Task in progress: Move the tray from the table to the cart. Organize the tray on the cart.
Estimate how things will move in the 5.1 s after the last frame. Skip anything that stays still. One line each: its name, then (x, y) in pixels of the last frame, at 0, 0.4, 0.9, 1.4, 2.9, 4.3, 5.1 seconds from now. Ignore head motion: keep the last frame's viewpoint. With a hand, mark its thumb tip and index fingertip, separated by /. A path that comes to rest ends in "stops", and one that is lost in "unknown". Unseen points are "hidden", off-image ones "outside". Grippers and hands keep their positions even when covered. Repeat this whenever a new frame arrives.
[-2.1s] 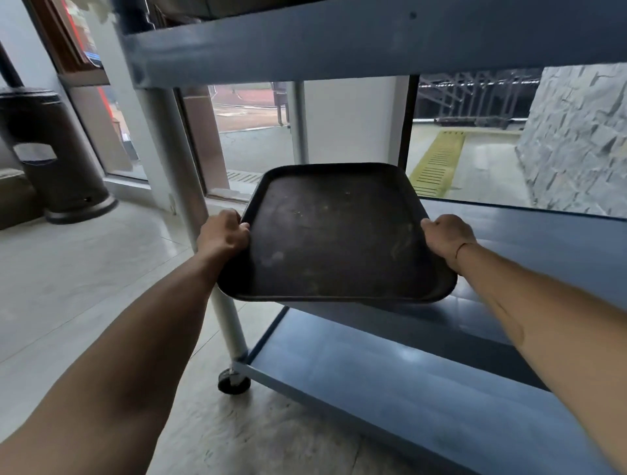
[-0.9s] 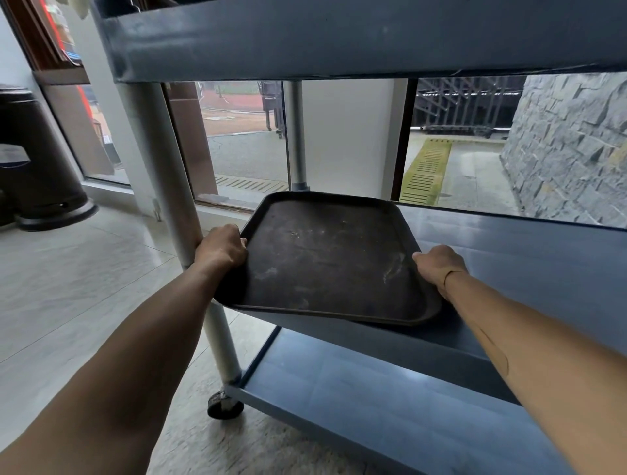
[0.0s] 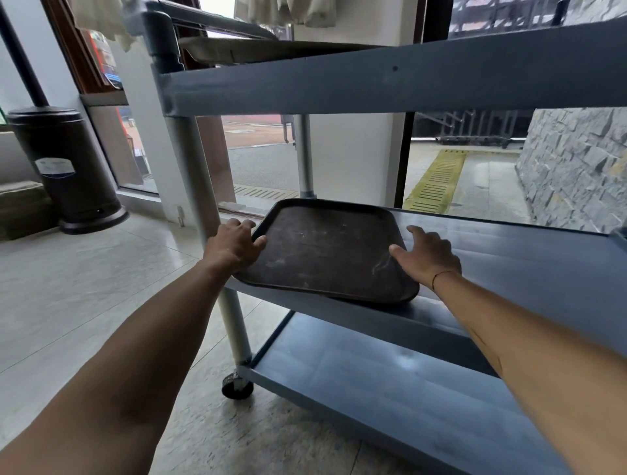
dark brown serving tray: (279, 51) (279, 51) (279, 51) (279, 51) (328, 50) (343, 80) (335, 43)
left hand: (267, 235)/(252, 222) (271, 209)/(249, 191) (223, 13)/(196, 39) outside (252, 39)/(231, 45) (247, 68)/(256, 70) (246, 42)/(266, 72)
right hand: (391, 245)/(410, 228) (372, 208)/(389, 188) (324, 36)/(349, 67) outside (403, 40)/(421, 46) (435, 70)/(444, 74) (291, 50)/(309, 66)

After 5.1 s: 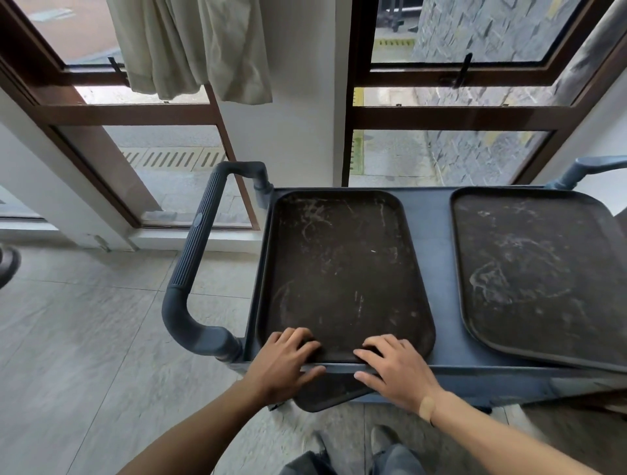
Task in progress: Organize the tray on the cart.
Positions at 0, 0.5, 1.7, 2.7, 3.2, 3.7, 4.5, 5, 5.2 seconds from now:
dark brown serving tray: (343, 269) (341, 270) (328, 271) stops
brown tray with white smudges: (547, 269) (547, 269) (547, 269) (547, 269) (527, 270) (526, 270) (511, 266) stops
left hand: (322, 366)/(318, 342) (302, 380)/(305, 365) (291, 365)/(286, 362) (414, 329)/(400, 317) (526, 335)/(501, 312) (518, 357)/(497, 342) (480, 369)/(495, 363) (508, 366)/(509, 364) (528, 360)/(508, 353)
right hand: (360, 374)/(361, 358) (363, 379)/(358, 362) (372, 391)/(341, 365) (462, 328)/(463, 303) (599, 335)/(588, 306) (622, 375)/(599, 358) (604, 357)/(571, 333) (605, 355)/(576, 341) (607, 369)/(581, 342)

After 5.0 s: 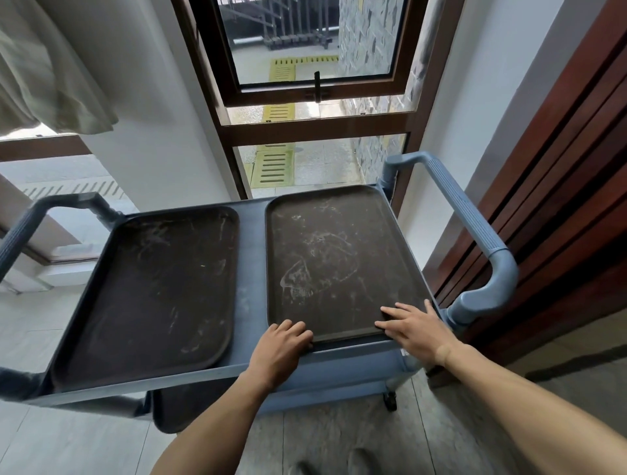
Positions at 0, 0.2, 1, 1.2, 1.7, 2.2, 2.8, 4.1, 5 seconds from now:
dark brown serving tray: (186, 404) (186, 404) (186, 404) (186, 404) (186, 404) (186, 404) (186, 404) (209, 362) (215, 373)
left hand: (306, 352)/(303, 350) (317, 344)/(309, 340) (319, 353)/(316, 345) (319, 352)/(314, 345) (313, 356)/(311, 345) (233, 395)/(228, 362) outside/(115, 453) (201, 401)/(200, 390) (195, 405)/(199, 400)
right hand: (386, 329)/(374, 320) (383, 341)/(377, 320) (388, 343)/(381, 329) (388, 342)/(380, 328) (395, 356)/(391, 339) (305, 363)/(299, 328) (185, 465)/(181, 432) (240, 363)/(237, 351) (239, 393)/(241, 386)

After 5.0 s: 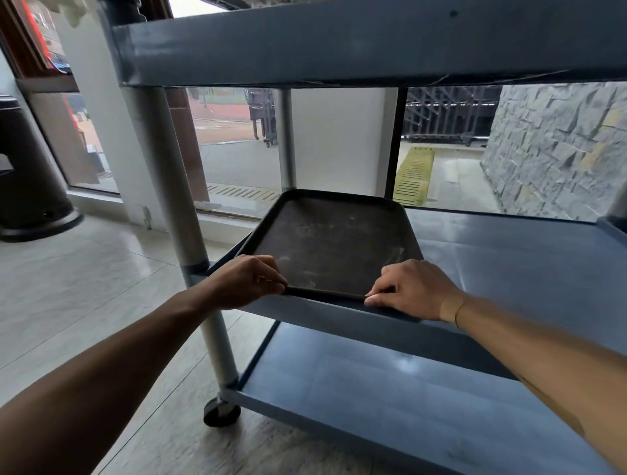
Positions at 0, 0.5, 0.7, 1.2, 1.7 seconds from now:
left hand: (281, 291)/(289, 287) (279, 292)/(278, 290) (267, 304)/(261, 290) (260, 300)/(244, 288) (261, 298)/(243, 289)
right hand: (362, 299)/(365, 298) (341, 309)/(352, 300) (326, 308)/(337, 300) (315, 306)/(325, 300) (315, 308)/(325, 302)

